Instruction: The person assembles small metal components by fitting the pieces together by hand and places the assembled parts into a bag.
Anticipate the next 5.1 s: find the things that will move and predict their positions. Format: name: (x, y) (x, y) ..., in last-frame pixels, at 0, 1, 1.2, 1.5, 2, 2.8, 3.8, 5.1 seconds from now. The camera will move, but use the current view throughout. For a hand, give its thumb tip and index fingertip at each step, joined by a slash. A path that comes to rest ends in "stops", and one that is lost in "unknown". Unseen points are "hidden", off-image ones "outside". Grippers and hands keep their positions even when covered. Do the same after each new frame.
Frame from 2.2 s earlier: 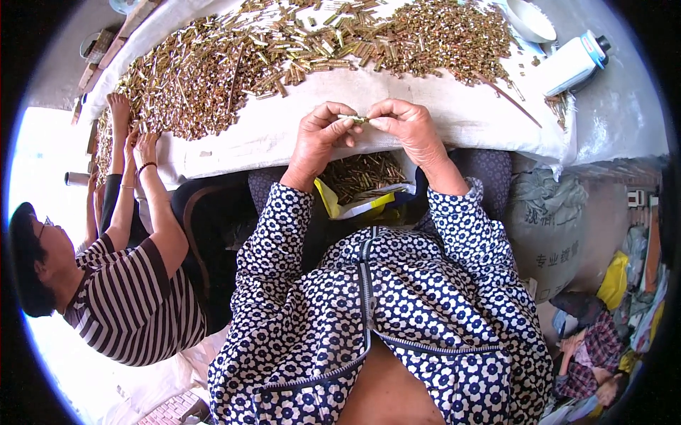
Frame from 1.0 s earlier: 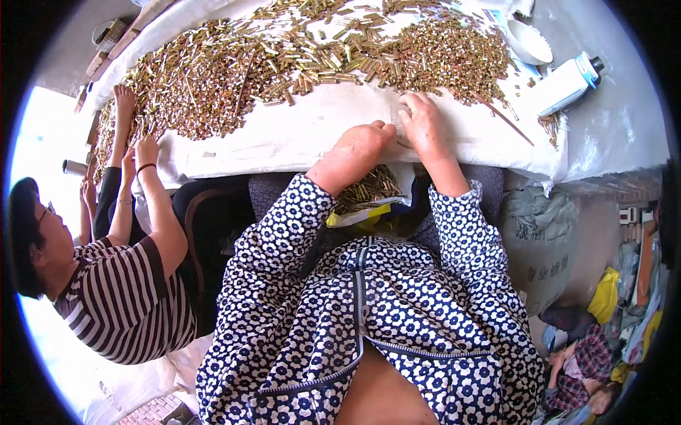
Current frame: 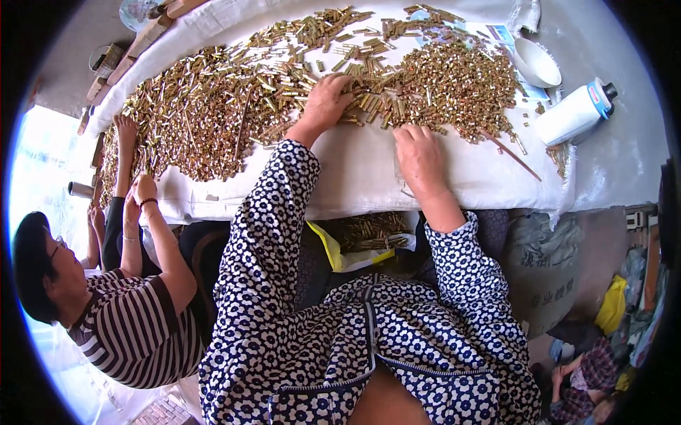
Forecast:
brass sleeve bolt: hidden (363, 129) (364, 126) (361, 150) (361, 157) (361, 170) hidden hidden
left hand: (347, 92)/(344, 77) (359, 133)/(358, 126) (354, 135)/(355, 131) (356, 155)/(357, 147) (359, 164)/(358, 158) (350, 163)/(353, 163) (379, 173)/(377, 170) (356, 166)/(355, 163)
right hand: (401, 141)/(399, 132) (407, 140)/(405, 135) (409, 141)/(406, 135) (412, 147)/(409, 141) (384, 166)/(381, 158) (379, 173)/(375, 165) (423, 139)/(424, 126) (404, 150)/(397, 144)

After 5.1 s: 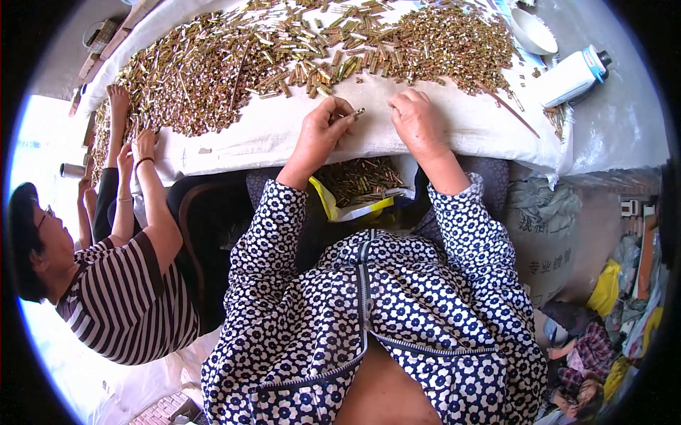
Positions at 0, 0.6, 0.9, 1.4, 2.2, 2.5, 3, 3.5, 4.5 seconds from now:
brass sleeve bolt: (354, 114) (360, 119) (361, 119) (359, 118) (369, 121) hidden hidden hidden hidden
brass sleeve bolt: hidden hidden hidden hidden hidden hidden (323, 97) (332, 98) (356, 120)
left hand: (351, 120)/(350, 116) (354, 124)/(353, 121) (353, 124)/(352, 120) (353, 120)/(355, 116) (365, 122)/(365, 120) (373, 126)/(374, 124) (310, 99)/(317, 93) (334, 101)/(335, 97) (343, 116)/(348, 115)
right hand: (401, 107)/(394, 101) (374, 120)/(374, 115) (377, 119)/(375, 114) (377, 120)/(373, 120) (378, 125)/(380, 121) (405, 102)/(404, 93) (410, 89)/(410, 84) (389, 107)/(387, 101) (373, 124)/(369, 120)

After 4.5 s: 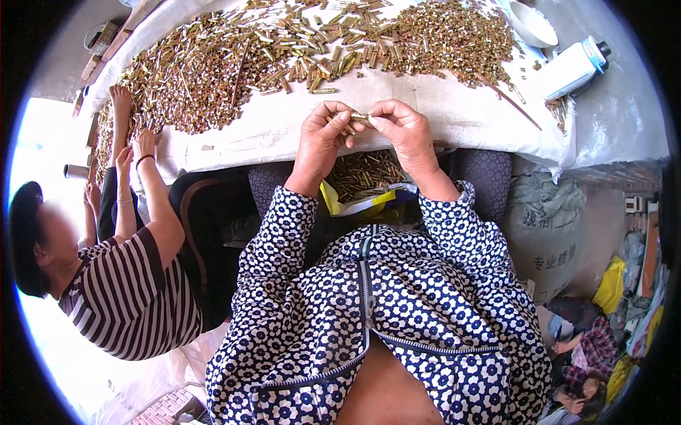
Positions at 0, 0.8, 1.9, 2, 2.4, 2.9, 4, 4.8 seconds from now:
brass sleeve bolt: (325, 91) (325, 91) (344, 104) (345, 106) (351, 111) (359, 118) hidden hidden
left hand: (345, 112)/(349, 110) (375, 122)/(376, 118) (345, 114)/(345, 104) (348, 118)/(348, 111) (354, 124)/(354, 118) (352, 120)/(352, 116) (369, 119)/(372, 117) (329, 80)/(329, 72)
right hand: (375, 119)/(371, 115) (408, 87)/(406, 76) (381, 107)/(378, 101) (375, 113)/(372, 107) (372, 119)/(369, 114) (376, 120)/(372, 116) (436, 83)/(437, 71) (425, 93)/(425, 88)

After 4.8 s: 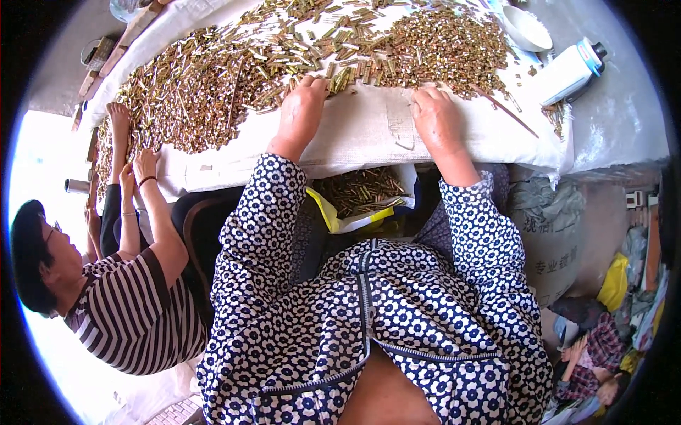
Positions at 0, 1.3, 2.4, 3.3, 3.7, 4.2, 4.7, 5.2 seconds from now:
brass sleeve bolt: hidden hidden hidden (354, 116) (352, 128) (354, 132) (359, 129) hidden
left hand: (323, 95)/(323, 86) (342, 126)/(344, 123) (358, 141)/(356, 135) (346, 122)/(348, 114) (351, 136)/(349, 131) (352, 137)/(349, 132) (352, 128)/(351, 128) (372, 138)/(373, 136)
right hand: (419, 103)/(419, 97) (370, 137)/(367, 130) (415, 95)/(415, 88) (416, 107)/(413, 103) (379, 131)/(377, 123) (373, 135)/(371, 126) (376, 135)/(373, 129) (415, 102)/(413, 92)

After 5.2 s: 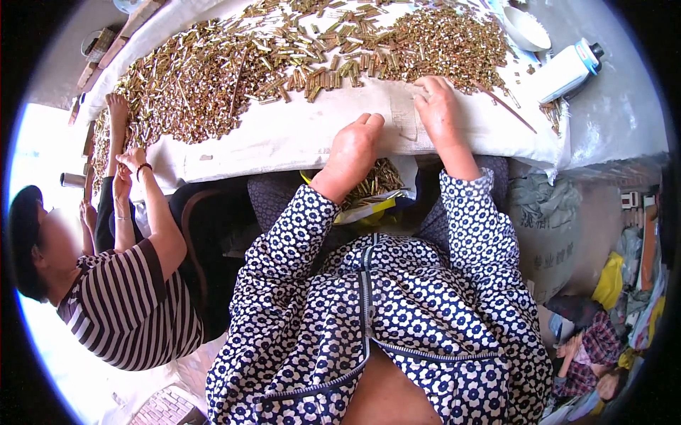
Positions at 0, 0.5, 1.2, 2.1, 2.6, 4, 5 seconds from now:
brass sleeve bolt: hidden hidden (344, 109) (348, 119) (350, 125) hidden (362, 125)
left hand: (375, 132)/(376, 130) (344, 84)/(349, 77) (343, 117)/(344, 108) (353, 131)/(352, 125) (351, 126)/(351, 123) (374, 129)/(371, 130) (358, 116)/(364, 124)
right hand: (418, 98)/(417, 88) (419, 90)/(416, 85) (405, 101)/(405, 97) (370, 127)/(367, 120) (368, 129)/(366, 122) (419, 76)/(419, 76) (410, 89)/(407, 85)

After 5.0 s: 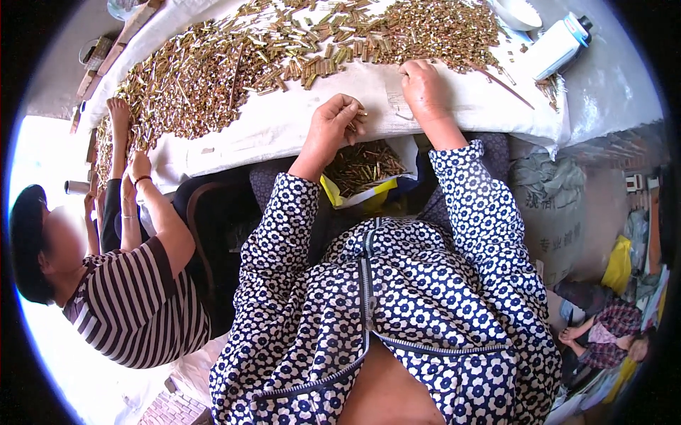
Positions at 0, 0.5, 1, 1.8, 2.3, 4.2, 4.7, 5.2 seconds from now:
brass sleeve bolt: hidden hidden hidden (336, 104) (350, 116) hidden hidden hidden
brass sleeve bolt: hidden hidden hidden hidden hidden hidden (343, 114) (344, 132)
left hand: (356, 104)/(362, 112) (343, 111)/(351, 118) (355, 136)/(355, 127) (334, 103)/(336, 98) (340, 110)/(343, 111) (327, 81)/(320, 66) (329, 95)/(327, 85) (315, 95)/(315, 92)
right hand: (408, 76)/(404, 72) (393, 89)/(391, 86) (396, 93)/(393, 87) (373, 112)/(368, 108) (367, 120)/(363, 115) (414, 77)/(415, 74) (412, 82)/(411, 78) (363, 128)/(360, 124)

